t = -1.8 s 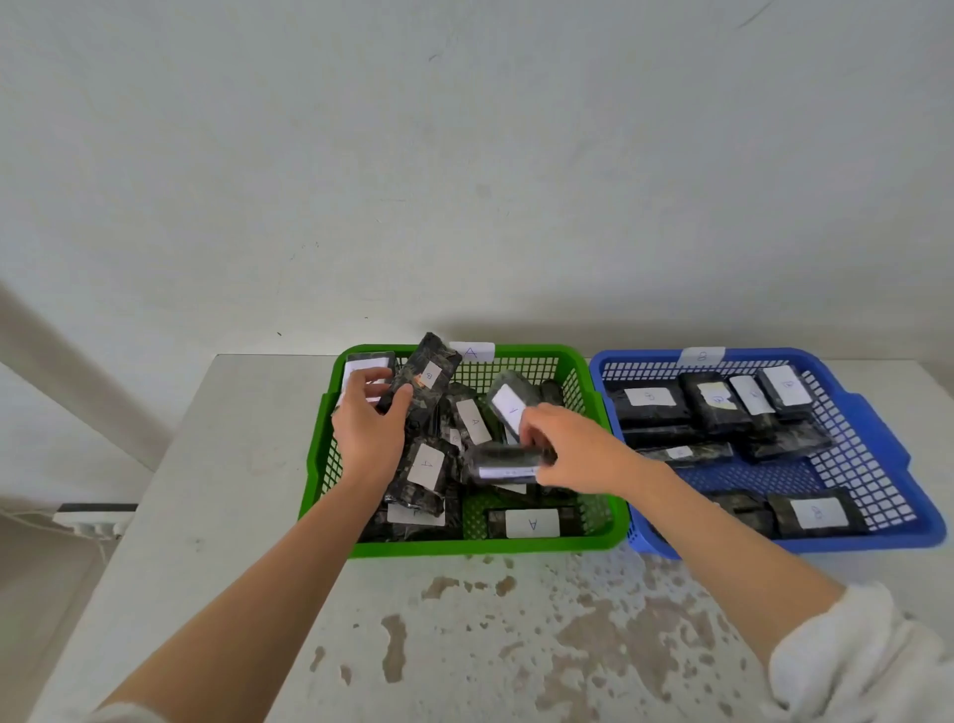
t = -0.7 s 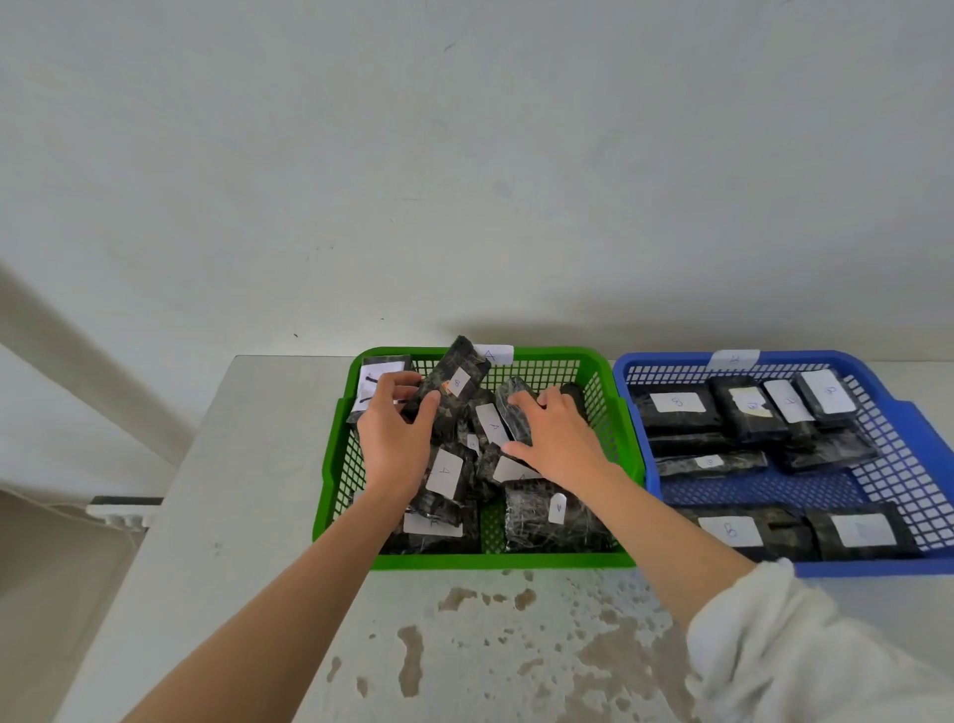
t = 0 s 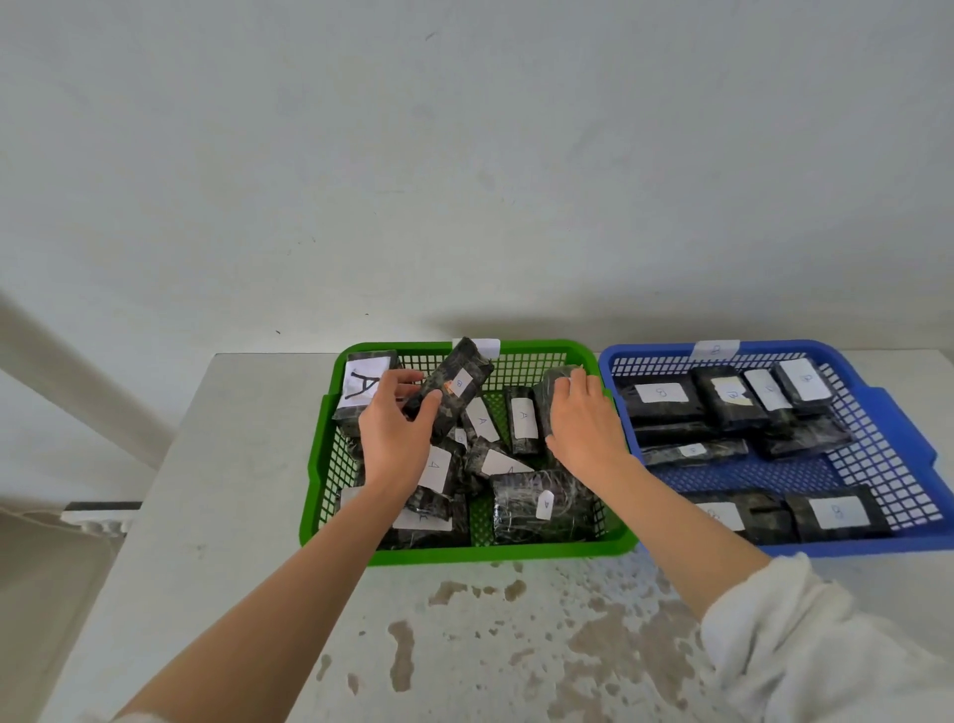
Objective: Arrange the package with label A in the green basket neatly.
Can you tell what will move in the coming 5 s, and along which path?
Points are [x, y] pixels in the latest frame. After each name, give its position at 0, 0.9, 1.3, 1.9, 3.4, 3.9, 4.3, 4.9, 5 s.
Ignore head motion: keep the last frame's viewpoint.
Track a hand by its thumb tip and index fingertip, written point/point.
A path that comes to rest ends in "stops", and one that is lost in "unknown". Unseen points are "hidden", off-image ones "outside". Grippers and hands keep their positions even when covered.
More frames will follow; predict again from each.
black package with small label and orange mark: [459, 380] [415, 369] [447, 362] [400, 359] [743, 392] [750, 411] [830, 450] [876, 475] [868, 482]
long crinkled black package labeled B: hidden hidden hidden hidden [765, 488] [725, 516] stops
narrow black package labeled A: [480, 420] [458, 414] [515, 461] hidden [502, 443] stops
left hand: [435, 387]/[424, 376] [399, 383]/[387, 370] [428, 374]/[415, 363] [380, 378]/[370, 360] [665, 409]/[633, 385] [656, 420]/[644, 397] [721, 438]/[717, 416] [705, 450]/[682, 415] [676, 445]/[645, 390]
right hand: [552, 426]/[562, 378] [455, 411]/[476, 377] [520, 496]/[493, 427] [454, 418]/[480, 415] [766, 494]/[742, 479] [715, 500]/[696, 483] [754, 432]/[740, 411] [852, 452]/[816, 440] [844, 461]/[815, 448]

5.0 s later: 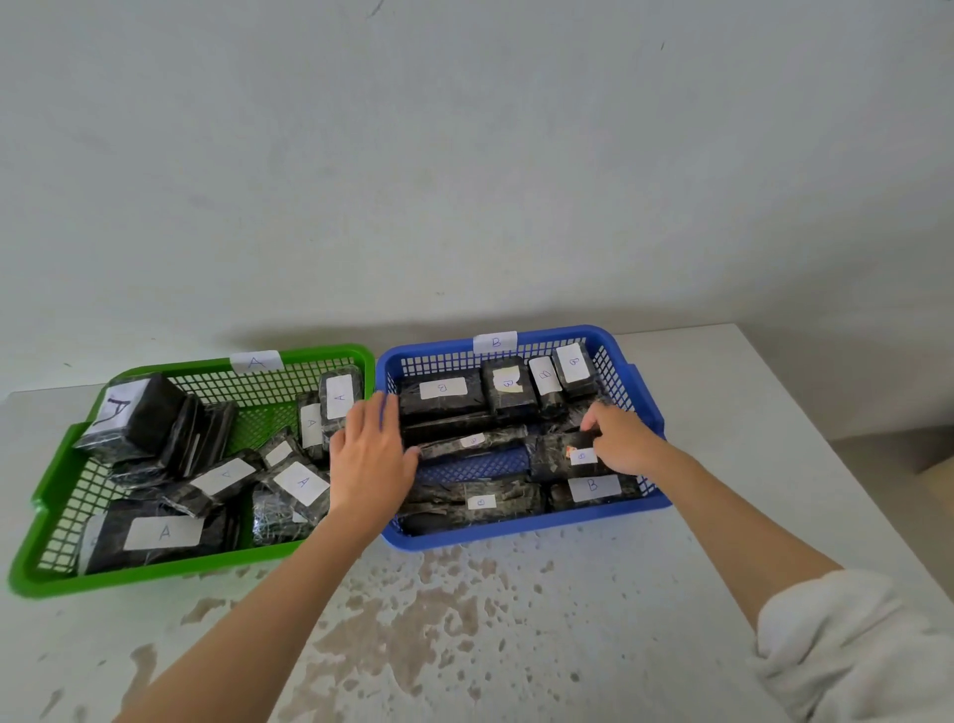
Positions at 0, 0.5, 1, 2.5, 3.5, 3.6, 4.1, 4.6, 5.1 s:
black package with small label and orange mark: [571, 455] [584, 473] [573, 484] [587, 486] stops
wide black package labeled A: [162, 534] [162, 534] [162, 534] [266, 406] [261, 417] [261, 430] [238, 439] stops
rectangular black package labeled B: hidden hidden hidden [175, 541] [175, 541] [175, 541] [175, 541] [168, 544] [343, 396]
small black package with white B label: [92, 541] [92, 541] [92, 541] [92, 541] [92, 541] [92, 541] [113, 548] [34, 461] [209, 408]
left hand: [418, 438]/[389, 388] [397, 454]/[365, 406] [401, 453]/[365, 405] [170, 523]/[180, 491] [167, 452]/[181, 438] [135, 482]/[152, 472] [127, 557]/[148, 502] [52, 444]/[43, 422] [209, 393]/[198, 395]
right hand: [598, 436]/[580, 427] [594, 451]/[589, 441] [547, 470]/[544, 456] [269, 400]/[285, 364] [241, 398]/[296, 378] [237, 412]/[283, 381] [173, 489]/[188, 473] [186, 527]/[187, 515] [366, 378]/[369, 383]

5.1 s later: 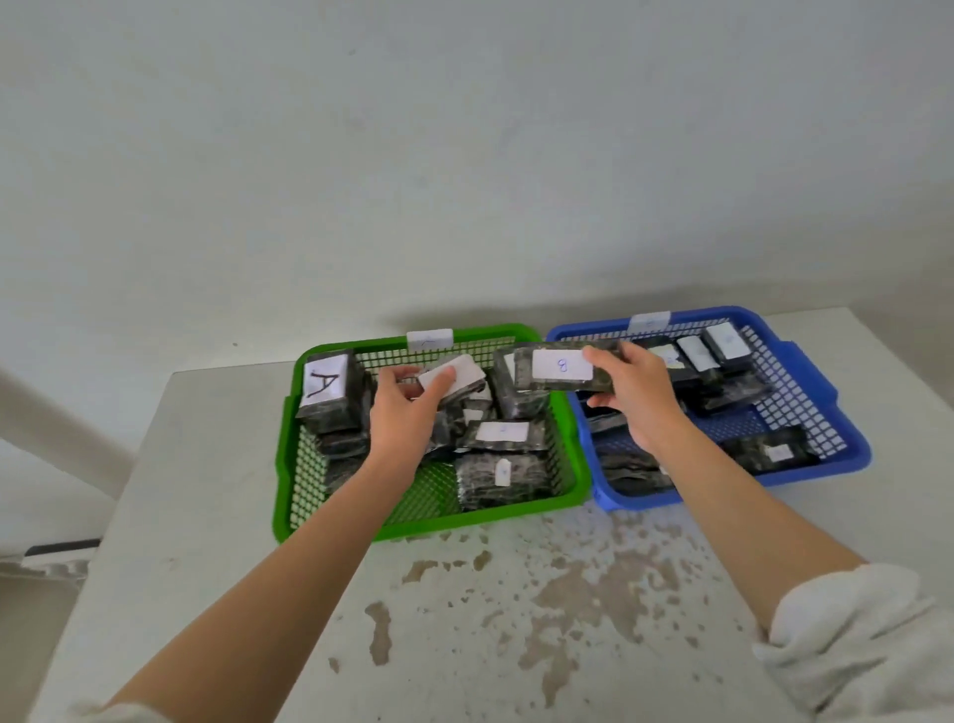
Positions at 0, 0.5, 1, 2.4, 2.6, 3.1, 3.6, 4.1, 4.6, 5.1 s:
rectangular black package labeled B: [562, 367] [700, 381] [751, 411] [775, 447] stops
small black package with white B label: [452, 377] [614, 392] [644, 380] [724, 398] [720, 386] [747, 419] [745, 413] [736, 414] [750, 414] [750, 414]
left hand: [445, 363]/[418, 367] [596, 385]/[566, 388] [629, 372]/[590, 368] [587, 392]/[548, 357] [581, 395]/[546, 362] [578, 398]/[546, 365] [579, 399]/[547, 365] [579, 398]/[547, 365] [572, 393]/[546, 371] [334, 411]/[309, 388]
right hand: [582, 350]/[583, 354] [731, 371]/[730, 362] [776, 385]/[759, 380] [722, 390]/[721, 376] [705, 374]/[690, 358] [733, 417]/[712, 402] [726, 407]/[733, 394] [725, 407]/[746, 387] [671, 378]/[675, 385] [409, 424]/[420, 429]

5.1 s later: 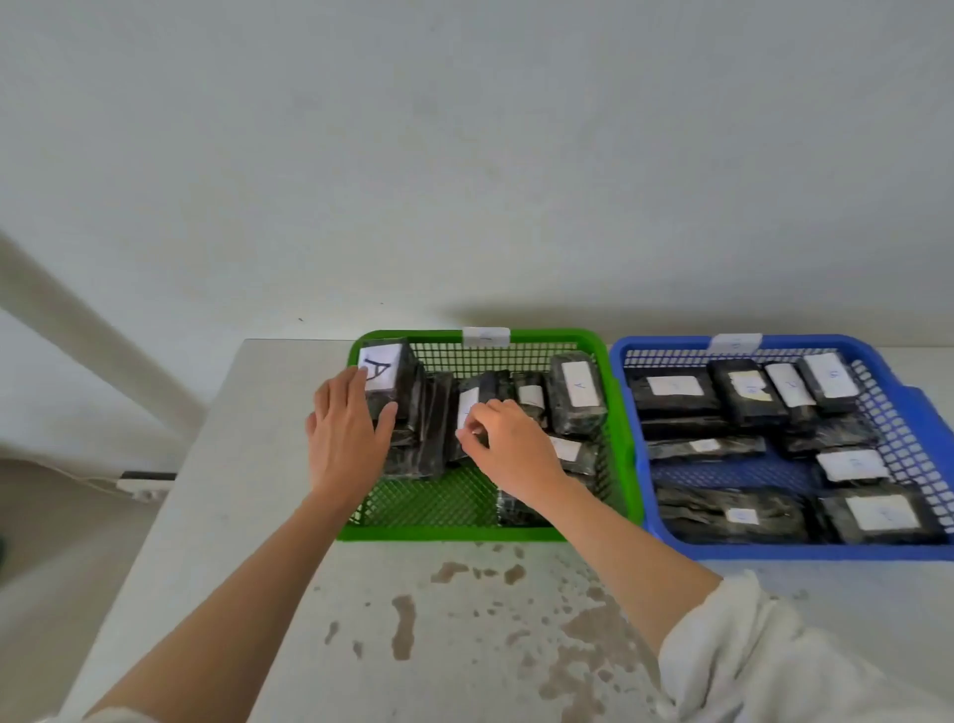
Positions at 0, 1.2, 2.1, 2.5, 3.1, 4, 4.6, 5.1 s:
black box with large bold A label: [380, 368] [507, 373] [518, 366] stops
flat squarish black package with small label: hidden [404, 400] [336, 358] [445, 348] [712, 395] [710, 451] [691, 452] [691, 450]
left hand: [387, 402]/[365, 374] [426, 418]/[417, 384] [331, 357]/[312, 339] [428, 357]/[414, 337] [636, 406]/[612, 386] [650, 428]/[613, 388] [649, 428]/[612, 388] [657, 430]/[616, 389]
right hand: [459, 425]/[469, 431] [525, 373]/[540, 366] [481, 370]/[493, 331] [474, 340]/[485, 332] [733, 381]/[765, 381] [723, 448]/[750, 428] [700, 453]/[707, 417] [699, 461]/[700, 418]

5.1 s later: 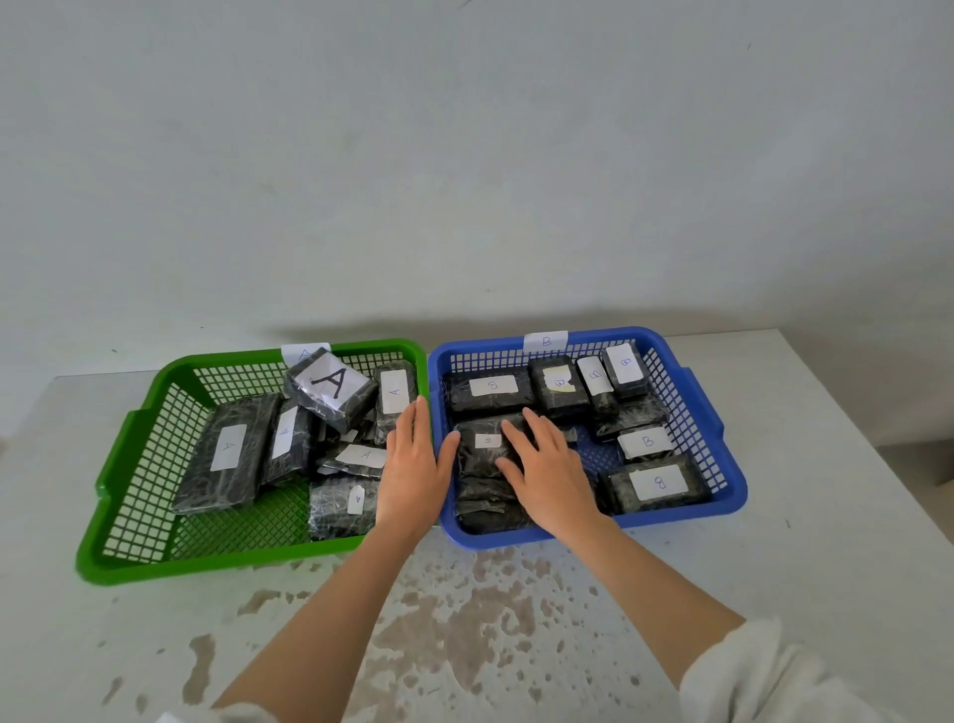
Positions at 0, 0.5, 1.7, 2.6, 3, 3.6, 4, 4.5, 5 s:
slim black package labeled A: [359, 458] [359, 458] [359, 458] [359, 458] [359, 458] [359, 458] [338, 444] [306, 425] [188, 411]
wide black package labeled A: [289, 437] [289, 437] [304, 430] [235, 437] [227, 432] [209, 426] stops
black box with large bold A label: [329, 383] [329, 383] [359, 372] [308, 370] [271, 427] [217, 517] [196, 529] stops
left hand: [454, 429]/[421, 393] [270, 450]/[259, 422] [312, 440]/[288, 365] [241, 450]/[214, 406] [210, 385]/[225, 403] [141, 450]/[121, 407] [133, 449]/[119, 411] [261, 410]/[286, 439] [192, 413]/[189, 392]
right hand: [500, 454]/[506, 414] [329, 420]/[341, 393] [343, 377]/[382, 361] [293, 389]/[328, 367] [279, 461]/[286, 408] [229, 517]/[216, 517] [304, 458]/[307, 435] [302, 417]/[308, 401] [297, 437]/[318, 416]

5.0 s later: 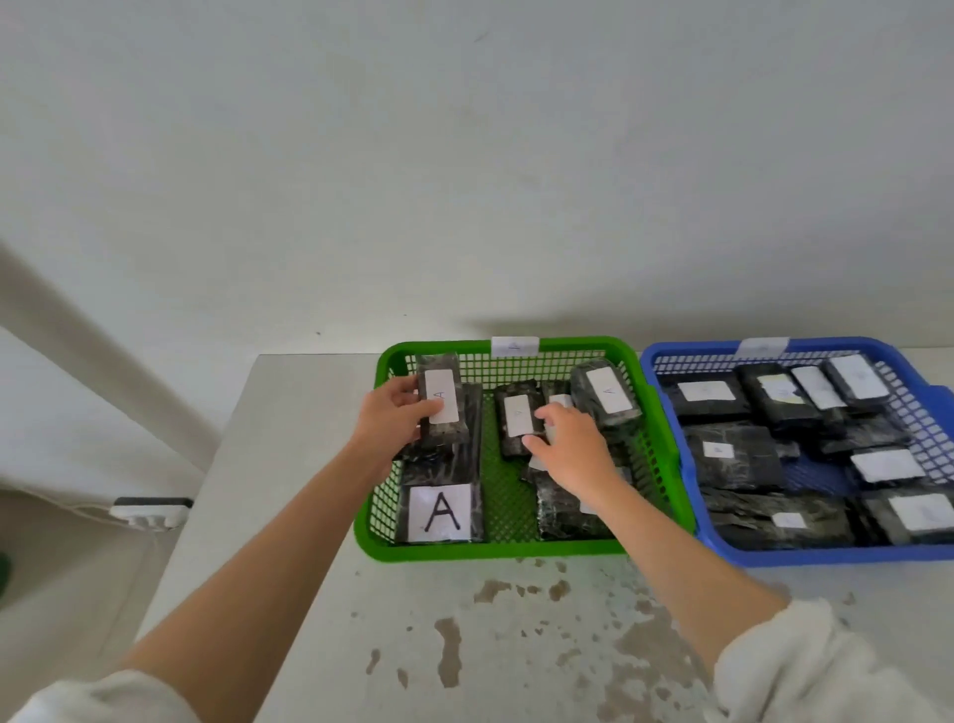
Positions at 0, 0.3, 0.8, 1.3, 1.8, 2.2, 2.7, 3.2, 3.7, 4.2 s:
slim black package labeled A: [440, 398] [383, 356] [432, 386] [383, 404] [445, 415] [482, 454] [441, 467] stops
medium black package labeled A: [519, 417] [517, 413] [530, 406] [442, 511] stops
narrow black package labeled A: [539, 444] [539, 444] [539, 444] [539, 444] [539, 444] [539, 444] [539, 444] [539, 444] [529, 441] [465, 406]
left hand: [441, 400]/[430, 379] [379, 360]/[364, 334] [427, 372]/[420, 368] [375, 389]/[368, 390] [432, 397]/[424, 399] [378, 410]/[352, 378] [376, 417]/[368, 384] stops
right hand: [525, 431]/[535, 410] [507, 433]/[534, 395] [542, 415]/[550, 397] [452, 493]/[445, 484] [459, 414]/[455, 406] [491, 432]/[467, 431] [444, 453]/[455, 444] [446, 427]/[465, 429] [536, 446]/[540, 395] [486, 397]/[506, 379]

